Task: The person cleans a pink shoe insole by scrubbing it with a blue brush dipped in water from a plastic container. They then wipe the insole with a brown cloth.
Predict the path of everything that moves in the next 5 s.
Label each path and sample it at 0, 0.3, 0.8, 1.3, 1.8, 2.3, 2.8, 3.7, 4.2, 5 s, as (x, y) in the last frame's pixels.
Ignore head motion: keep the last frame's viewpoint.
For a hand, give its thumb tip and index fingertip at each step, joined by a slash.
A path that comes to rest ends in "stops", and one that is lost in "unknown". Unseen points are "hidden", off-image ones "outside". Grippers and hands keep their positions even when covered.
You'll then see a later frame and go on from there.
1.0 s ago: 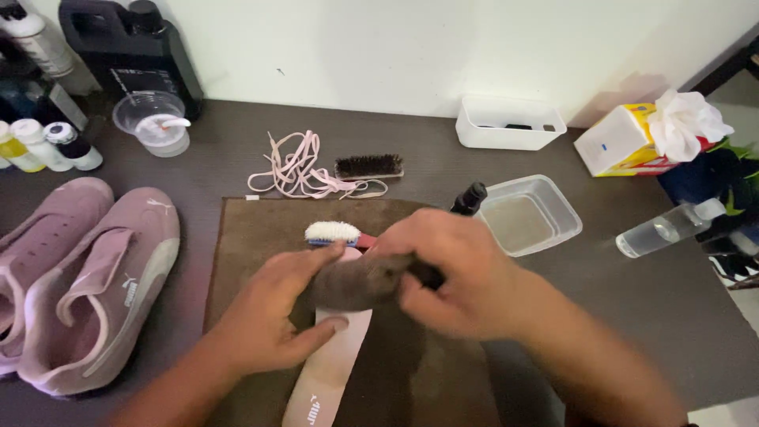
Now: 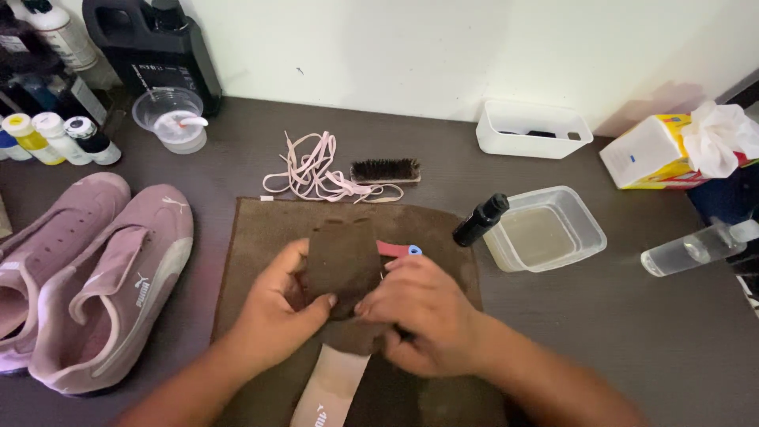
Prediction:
small dark brown cloth: (346, 282) (355, 310) (359, 301) (352, 308) (347, 317) (349, 283) (353, 276) (363, 281) (367, 303) (356, 345)
blue and red brush with white bristles: (382, 248) (382, 248) (382, 248) (382, 248) (366, 205) (368, 216) (381, 199) (381, 214) stops
left hand: (332, 300)/(338, 253) (327, 317)/(349, 314) (344, 314)/(346, 280) (328, 372)/(349, 265) (329, 376)/(346, 258) (331, 385)/(335, 249) (332, 385)/(332, 244) (329, 388)/(349, 255) stops
right hand: (382, 328)/(362, 320) (388, 310)/(379, 297) (369, 315)/(368, 251) (369, 337)/(350, 328) (363, 342)/(353, 337) (366, 311)/(356, 307) (358, 308)/(347, 302) (376, 308)/(364, 305) (375, 328)/(361, 315) (365, 360)/(355, 351)

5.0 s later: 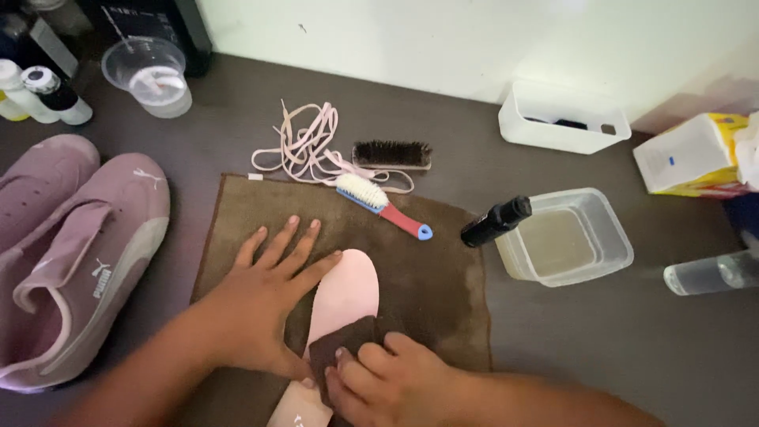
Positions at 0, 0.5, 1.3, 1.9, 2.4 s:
small dark brown cloth: (342, 356) (369, 257) (359, 288) (356, 280) (359, 260)
left hand: (307, 387)/(339, 254) (307, 388)/(346, 250) (308, 387)/(335, 251) (309, 386)/(329, 246) (311, 346)/(327, 239)
right hand: (350, 373)/(339, 362) (362, 303)/(354, 286) (355, 320)/(348, 310) (352, 305)/(342, 298) (359, 272)/(345, 270)

